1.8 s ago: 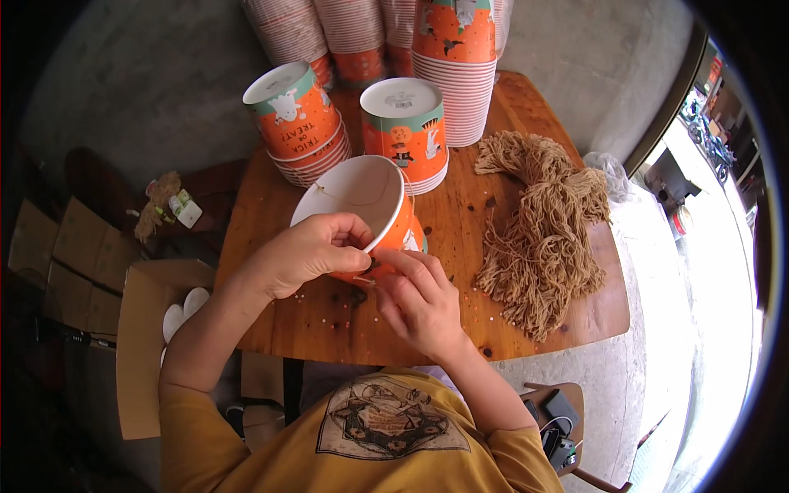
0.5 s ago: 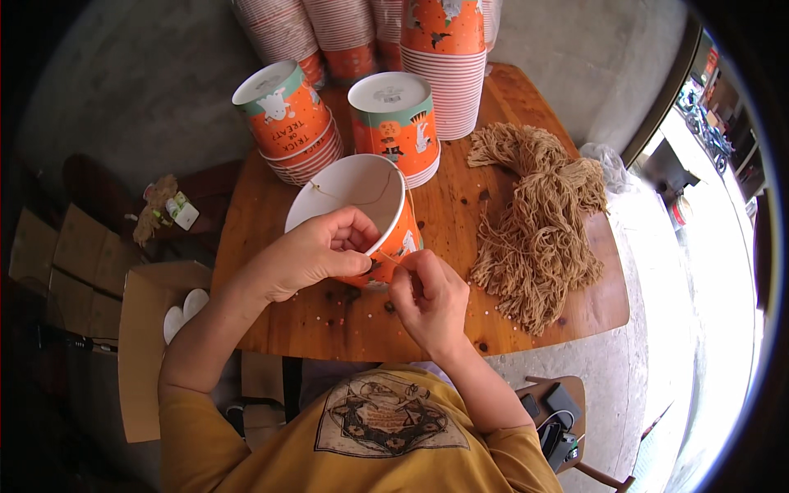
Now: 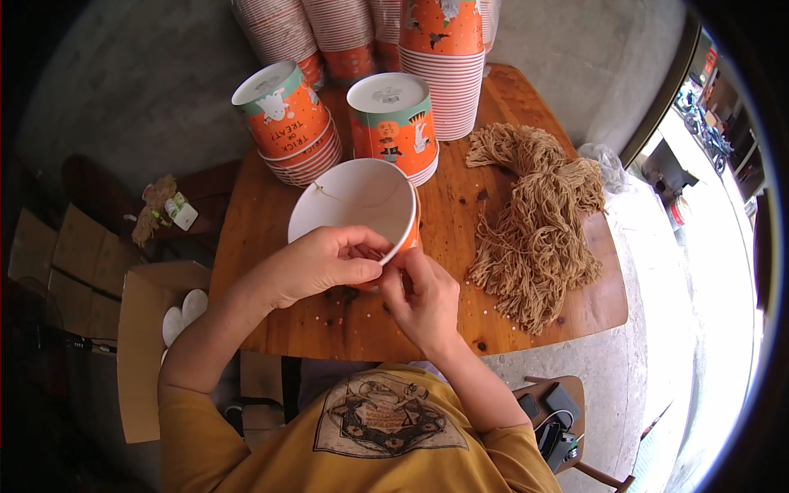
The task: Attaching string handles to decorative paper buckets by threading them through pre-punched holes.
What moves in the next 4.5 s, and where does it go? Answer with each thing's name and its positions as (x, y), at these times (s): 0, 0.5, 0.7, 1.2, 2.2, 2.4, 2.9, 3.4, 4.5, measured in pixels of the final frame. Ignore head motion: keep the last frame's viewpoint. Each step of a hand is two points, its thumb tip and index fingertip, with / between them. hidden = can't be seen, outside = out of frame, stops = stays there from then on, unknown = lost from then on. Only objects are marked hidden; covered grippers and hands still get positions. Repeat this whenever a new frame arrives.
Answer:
orange Halloween paper bucket: (356, 216) (364, 217) (368, 217) (366, 218) (373, 215) stops
tan twine string: (388, 211) (417, 201) (422, 203) (417, 211) (434, 233) (422, 247) (427, 241) (419, 245) (437, 243)
left hand: (379, 265)/(393, 251) (391, 247)/(388, 242) (395, 244)/(400, 226) (409, 249)/(414, 242) (428, 239)/(427, 248) (424, 237)/(430, 241) (417, 251)/(428, 227) (413, 250)/(412, 242) (427, 248)/(431, 220)
right hand: (390, 267)/(398, 269) (414, 264)/(425, 255) (404, 257)/(411, 248) (424, 245)/(421, 241) (432, 252)/(444, 249) (422, 258)/(429, 260) (430, 253)/(439, 248) (425, 253)/(436, 247) (440, 255)/(448, 245)

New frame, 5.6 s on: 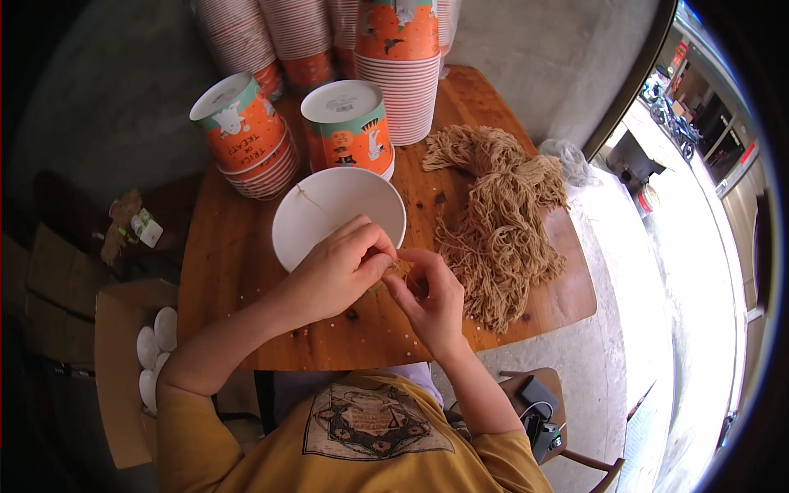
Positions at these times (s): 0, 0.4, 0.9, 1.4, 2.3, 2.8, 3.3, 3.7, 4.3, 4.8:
orange Halloween paper bucket: (340, 224) (345, 224) (340, 222) (343, 223) (325, 235) (310, 239) (299, 239) (295, 243) (147, 235) (234, 114)
tan twine string: (394, 265) (393, 250) (382, 258) (380, 258) (374, 251) (334, 251) (324, 247) (317, 236) hidden hidden
left hand: (385, 260)/(382, 256) (379, 255)/(376, 250) (372, 250)/(369, 246) (364, 246)/(363, 245) (332, 291)/(326, 281) (330, 267)/(321, 267) (311, 293)/(300, 280) (302, 301)/(302, 295) (117, 210)/(122, 199) (165, 245)/(169, 236)
right hand: (393, 273)/(403, 263) (399, 274)/(409, 270) (393, 284)/(404, 275) (395, 279)/(406, 272) (393, 246)/(393, 233) (343, 247)/(345, 240) (346, 227)/(351, 223) (342, 231)/(347, 223) (218, 227)/(222, 224) (279, 136)/(275, 144)

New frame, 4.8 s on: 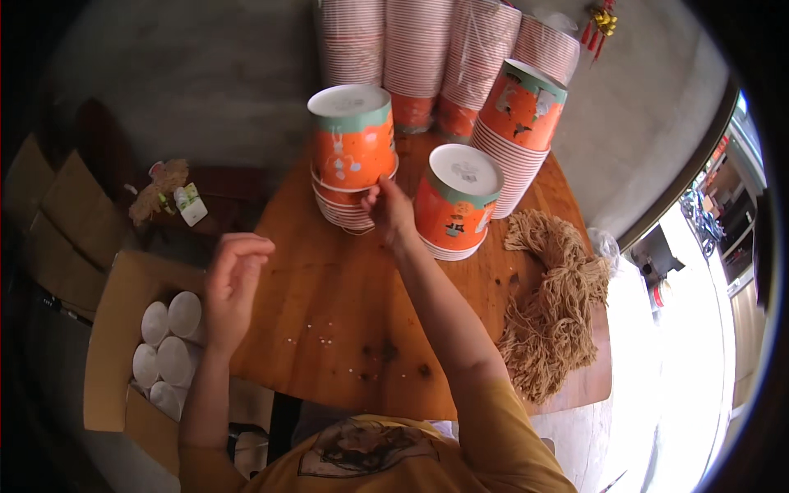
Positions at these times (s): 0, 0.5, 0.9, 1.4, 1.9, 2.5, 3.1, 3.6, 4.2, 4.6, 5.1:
orange Halloween paper bucket: (456, 198) (456, 199) (461, 194) (487, 147) (433, 286) (431, 291) (426, 285) (429, 287) (411, 281) (401, 277) (408, 279)
tan twine string: hidden hidden hidden hidden hidden hidden hidden (513, 353) (522, 344) (502, 330) (495, 329)
left hand: (259, 259)/(268, 250) (400, 277)/(403, 250) (427, 246)/(412, 226) (427, 199)/(426, 172) (430, 337)/(441, 325) (410, 342)/(428, 326) (405, 338)/(414, 333) (423, 347)/(452, 324) (405, 313)/(422, 292) (381, 311)/(399, 291) (395, 311)/(403, 301)
right hand: (382, 174)/(376, 181) (460, 198)/(466, 185) (469, 190)/(477, 181) (531, 202)/(546, 194) (526, 324)/(532, 323) (518, 328)/(523, 325) (518, 329)/(522, 329) (468, 365)/(474, 364) (462, 346)/(462, 349) (425, 323)/(426, 323) (417, 324)/(423, 320)

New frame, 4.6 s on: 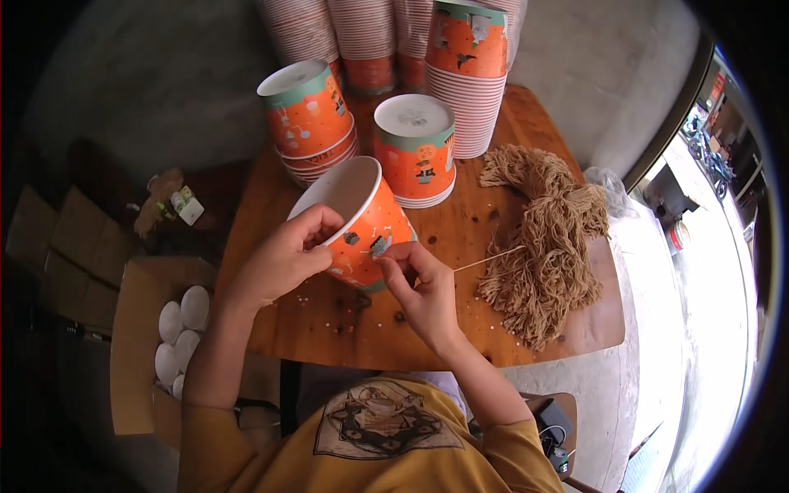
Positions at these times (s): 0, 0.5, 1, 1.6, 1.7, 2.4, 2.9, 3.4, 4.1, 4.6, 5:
orange Halloween paper bucket: (356, 222) (362, 223) (376, 222) (378, 223) (380, 224) (379, 231) (389, 235) (389, 244) (396, 245) (408, 244) (412, 245)
tan twine string: (471, 264) (460, 262) (467, 267) (476, 272) (478, 271) (425, 257) (427, 268) (436, 246) (446, 238) (469, 257) (478, 240)
left hand: (331, 255)/(348, 233) (343, 252)/(354, 242) (360, 250)/(371, 240) (378, 257)/(384, 241) (381, 259)/(387, 242) (410, 256)/(419, 256) (411, 237)/(409, 242) (431, 257)/(439, 251) (441, 271)/(444, 269) (470, 264)/(473, 266) (475, 267)/(470, 274)
right hand: (382, 263)/(386, 264) (374, 265)/(378, 259) (378, 277)/(378, 264) (397, 266)/(405, 255) (398, 264)/(407, 255) (424, 267)/(431, 262) (441, 264)/(451, 246) (439, 254)/(435, 254) (443, 210)/(427, 205) (482, 230)/(467, 243) (498, 203)/(486, 205)

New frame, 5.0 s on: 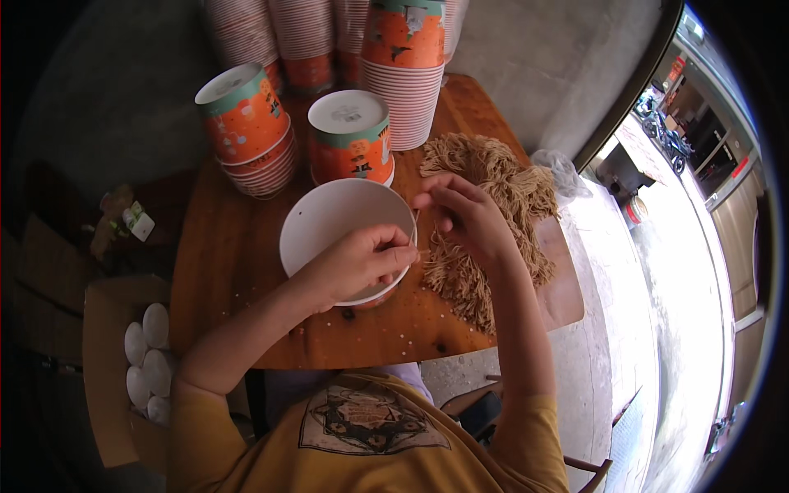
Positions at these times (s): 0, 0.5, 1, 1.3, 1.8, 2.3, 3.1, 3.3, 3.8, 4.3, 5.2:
tan twine string: (414, 229) (429, 226) (416, 254) (417, 256) (424, 258) (406, 254) (404, 263) (408, 258) (410, 257) (418, 268) (413, 268)
left hand: (412, 256)/(409, 264) (411, 249)/(412, 256) (408, 265)/(410, 251) (406, 260)/(410, 236) (405, 262)/(417, 234) (397, 261)/(408, 244) (398, 258)/(397, 248) (400, 258)/(402, 240) (401, 260)/(402, 239) (406, 260)/(404, 235) (407, 268)/(413, 243)
right hand: (433, 190)/(420, 194) (408, 271)/(423, 269) (454, 253)/(461, 230) (418, 269)/(426, 252) (425, 264)/(432, 256) (413, 267)/(422, 261) (405, 271)/(418, 268) (412, 263)/(420, 263) (416, 255)/(421, 255) (426, 276)/(429, 268) (419, 276)/(425, 269)

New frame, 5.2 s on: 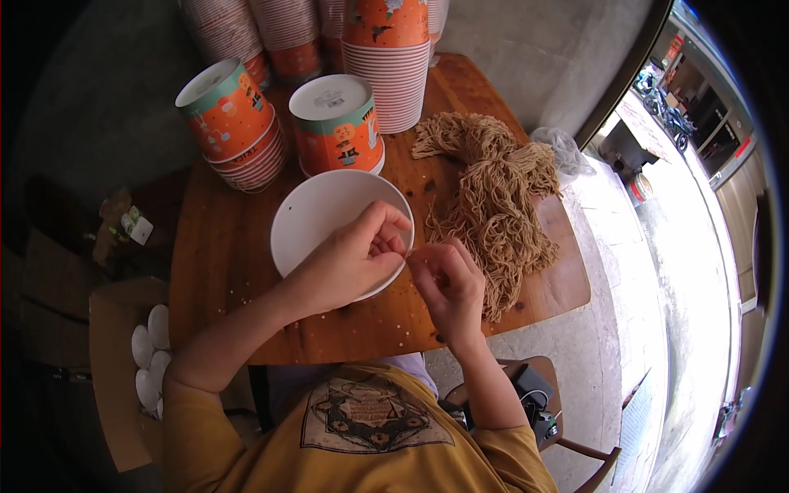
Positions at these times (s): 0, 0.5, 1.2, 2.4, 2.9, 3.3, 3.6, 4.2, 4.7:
orange Halloween paper bucket: (341, 234) (339, 232) (338, 236) (366, 253) (360, 250) (359, 244) (352, 241) (288, 220) (288, 220)
tan twine string: (406, 256) (401, 260) (400, 267) (328, 272) (322, 255) (322, 254) (321, 253) (291, 201) (291, 201)
left hand: (399, 257)/(404, 230) (382, 246)/(388, 245) (390, 254)/(384, 252) (301, 293)/(306, 282) (312, 267)/(305, 264) (310, 284)/(303, 278) (305, 301)/(311, 298) (231, 203)/(235, 189) (336, 279)/(338, 279)
right hand: (412, 265)/(418, 257) (407, 268)/(415, 263) (405, 279)/(407, 274) (347, 258)/(346, 250) (338, 251)/(342, 245) (347, 236)/(352, 228) (339, 233)/(344, 227) (415, 165)/(399, 164) (408, 170)/(393, 166)

